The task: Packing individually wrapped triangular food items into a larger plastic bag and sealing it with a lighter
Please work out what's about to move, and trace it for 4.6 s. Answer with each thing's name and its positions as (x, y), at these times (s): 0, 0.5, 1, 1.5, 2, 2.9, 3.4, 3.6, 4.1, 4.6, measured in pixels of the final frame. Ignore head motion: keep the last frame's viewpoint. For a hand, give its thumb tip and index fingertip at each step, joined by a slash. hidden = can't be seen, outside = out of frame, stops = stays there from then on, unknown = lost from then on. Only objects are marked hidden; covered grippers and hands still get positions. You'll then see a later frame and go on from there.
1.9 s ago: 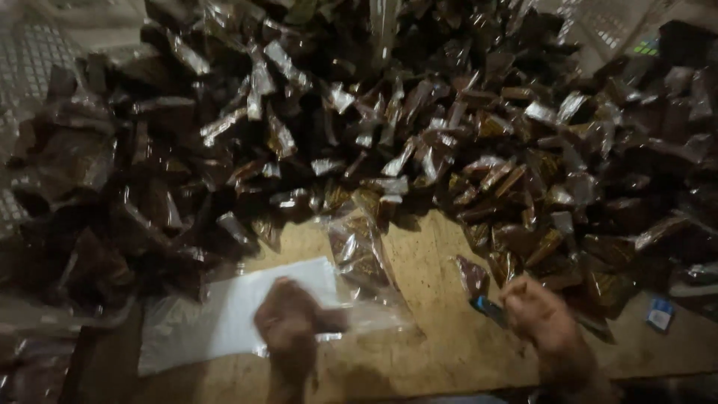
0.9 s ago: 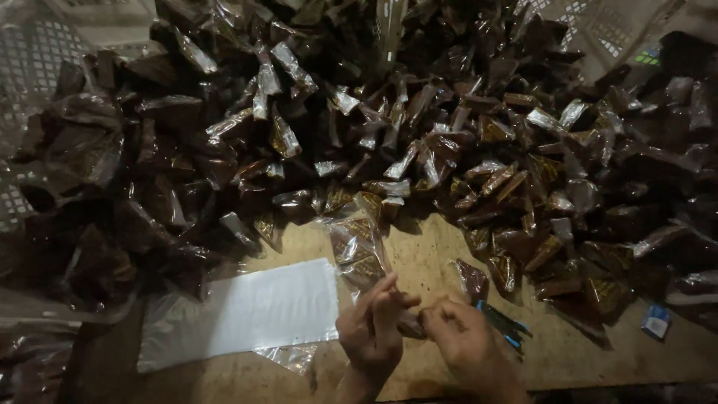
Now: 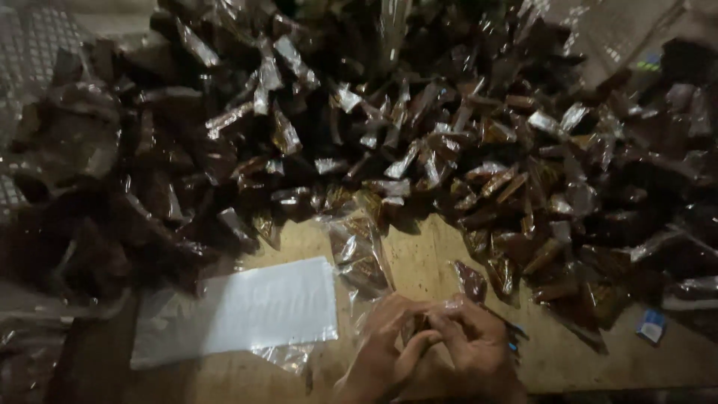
blue and black stapler: (510, 330) (510, 330) (510, 330) (510, 330) (510, 330) (479, 313) (485, 318) (491, 302) hidden hidden
wrapped brown triangular snack: (417, 328) (405, 329) (412, 345) (420, 349) (430, 354) (428, 344) (440, 358) (436, 349) (458, 308) (457, 283)
left hand: (434, 336)/(435, 312) (420, 326)/(425, 320) (426, 339)/(425, 333) (424, 336)/(413, 298) (430, 335)/(431, 333) (444, 334)/(440, 333) (457, 349)/(454, 351) (425, 329)/(427, 331) (412, 319)/(416, 318) (399, 340)/(384, 331)
right hand: (435, 323)/(427, 324) (430, 321)/(432, 307) (433, 337)/(424, 333) (425, 347)/(422, 322) (439, 342)/(433, 346) (485, 297)/(475, 305) (469, 302)/(473, 324) (473, 298)/(484, 313) (453, 328)/(446, 298) (454, 275)/(459, 269)

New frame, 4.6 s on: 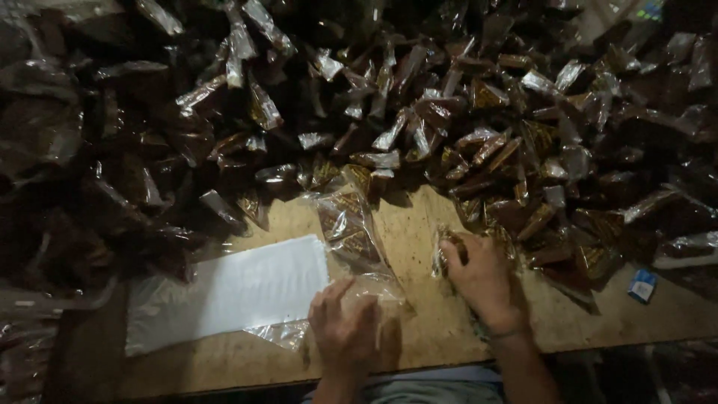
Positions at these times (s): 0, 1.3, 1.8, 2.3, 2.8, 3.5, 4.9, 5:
long clear plastic bag of triangular snacks: (351, 233) (346, 246) (346, 245) (353, 244) (360, 245) (358, 248) (356, 240) (353, 237)
wrapped brown triangular snack: (449, 251) (384, 321) hidden hidden hidden hidden hidden hidden
wrapped brown triangular snack: (460, 249) (394, 326) hidden hidden hidden hidden hidden hidden
left hand: (391, 312)/(375, 304) (355, 321)/(332, 288) (372, 306)/(344, 274) (369, 301)/(375, 277) (399, 327)/(396, 301) (382, 284)/(379, 280) (374, 280)/(378, 255) (367, 274)/(370, 253)
right hand: (446, 244)/(450, 237) (390, 338)/(391, 305) (376, 300)/(368, 282) (382, 288)/(385, 252) (380, 285)/(379, 250) (444, 283)/(448, 231) (459, 198)/(477, 165) (465, 197)/(472, 169)

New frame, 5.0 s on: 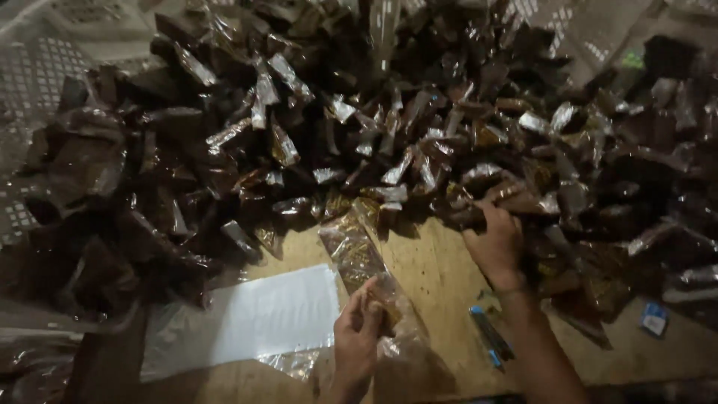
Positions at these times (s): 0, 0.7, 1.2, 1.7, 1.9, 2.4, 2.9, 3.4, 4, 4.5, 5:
long clear plastic bag of triangular snacks: (363, 266) (359, 264) (361, 266) (363, 261) (359, 260) (367, 277) (368, 279) (382, 273) (372, 277) (387, 292) (387, 292)
pair of wrapped brown triangular snacks: (485, 213) (408, 295) (418, 273) (423, 317) (427, 326) hidden hidden hidden hidden hidden hidden
left hand: (377, 303)/(380, 283) (383, 302)/(404, 282) (410, 338)/(407, 300) (391, 291)/(397, 272) (409, 308)/(410, 287) (437, 356)/(435, 331) (394, 368)/(374, 322) (431, 351)/(436, 341) (385, 336)/(370, 291) (403, 363)/(384, 328) (419, 356)/(414, 340)
right hand: (471, 231)/(476, 204) (413, 316)/(416, 282) (412, 278)/(416, 251) (427, 334)/(434, 288) (421, 338)/(427, 302) (427, 325)/(427, 302) (410, 322)/(410, 290) (420, 306)/(422, 274) (416, 335)/(407, 293) (460, 341)/(475, 348) (434, 377)/(438, 344)

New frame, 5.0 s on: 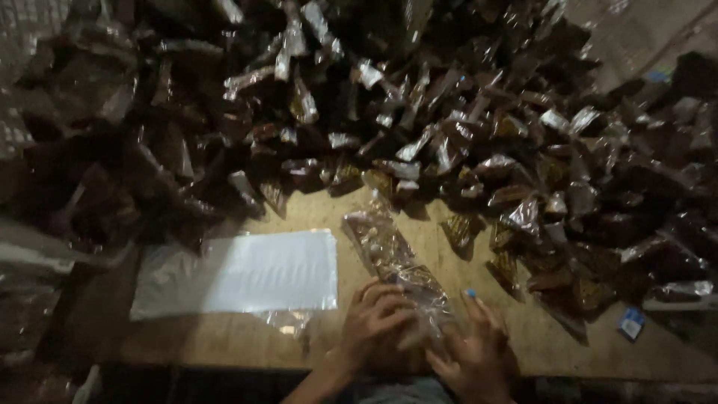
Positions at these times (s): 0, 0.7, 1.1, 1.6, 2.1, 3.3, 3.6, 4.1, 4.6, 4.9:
long clear plastic bag of triangular snacks: (395, 264) (438, 298) (437, 315) (439, 306) (449, 307) (431, 304) (442, 309) (433, 301) (438, 295) (436, 293)
left hand: (417, 328)/(415, 312) (428, 287)/(436, 277) (432, 274)/(441, 279) (436, 269)/(441, 276) (439, 288)/(440, 294) (415, 281)/(415, 286) (438, 305)/(428, 295) (417, 289)/(415, 294) (429, 290)/(425, 280) (434, 318)/(431, 285)
right hand: (427, 350)/(437, 320) (444, 332)/(431, 304) (466, 334)/(450, 345) (431, 351)/(439, 336) (455, 350)/(473, 355) (486, 309)/(484, 269) (470, 321)/(474, 319) (489, 336)/(467, 309) (459, 278)/(454, 276) (465, 278)/(461, 255)

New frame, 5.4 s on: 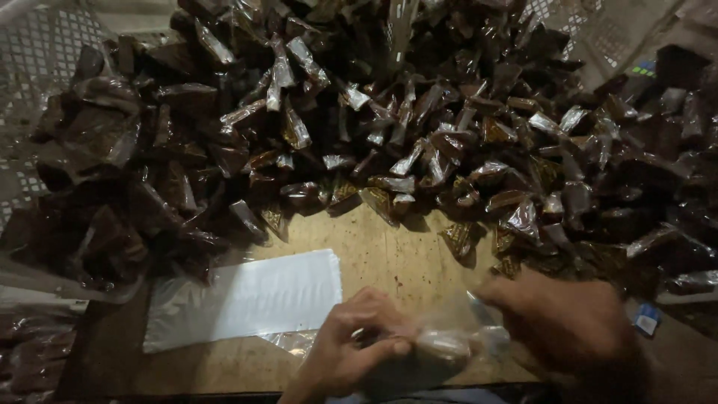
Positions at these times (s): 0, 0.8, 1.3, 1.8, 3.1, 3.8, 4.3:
long clear plastic bag of triangular snacks: (438, 346) (403, 324) (417, 359) (411, 345) (431, 346) (436, 346) (453, 342)
blue and black stapler: (488, 337) (488, 337) (488, 337) hidden hidden (486, 332) (502, 294)
left hand: (410, 347)/(410, 339) (383, 328)/(381, 328) (441, 395)/(441, 342) (422, 332)/(418, 329) (431, 324)/(424, 286) (433, 322)/(431, 323) (451, 323)/(447, 327)
right hand: (489, 316)/(479, 296) (438, 308)/(461, 326) (432, 386)/(441, 391) (424, 340)/(437, 283) (451, 312)/(454, 301) (481, 298)/(471, 295) (490, 291)/(495, 283)

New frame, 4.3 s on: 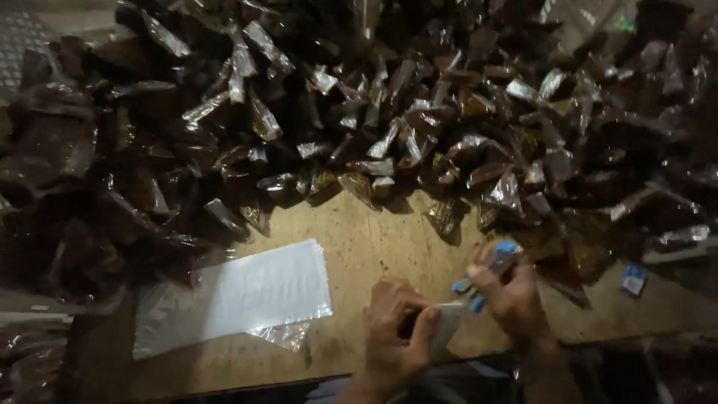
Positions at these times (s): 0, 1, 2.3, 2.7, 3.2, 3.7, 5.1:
blue and black stapler: (486, 275) (483, 300) (486, 314) (485, 314) (492, 293) (475, 291) (478, 282)
left hand: (435, 311)/(430, 315) (451, 317)/(448, 319) (421, 308)/(422, 308) (428, 309)/(427, 309) (440, 309)/(436, 309) (441, 310)/(439, 313) (302, 294)/(295, 299)
right hand: (475, 273)/(480, 264) (514, 254)/(477, 290) (449, 319)/(447, 301) (446, 317)/(446, 312) (525, 265)/(490, 276) (501, 260)/(466, 282) (461, 275)/(472, 280)

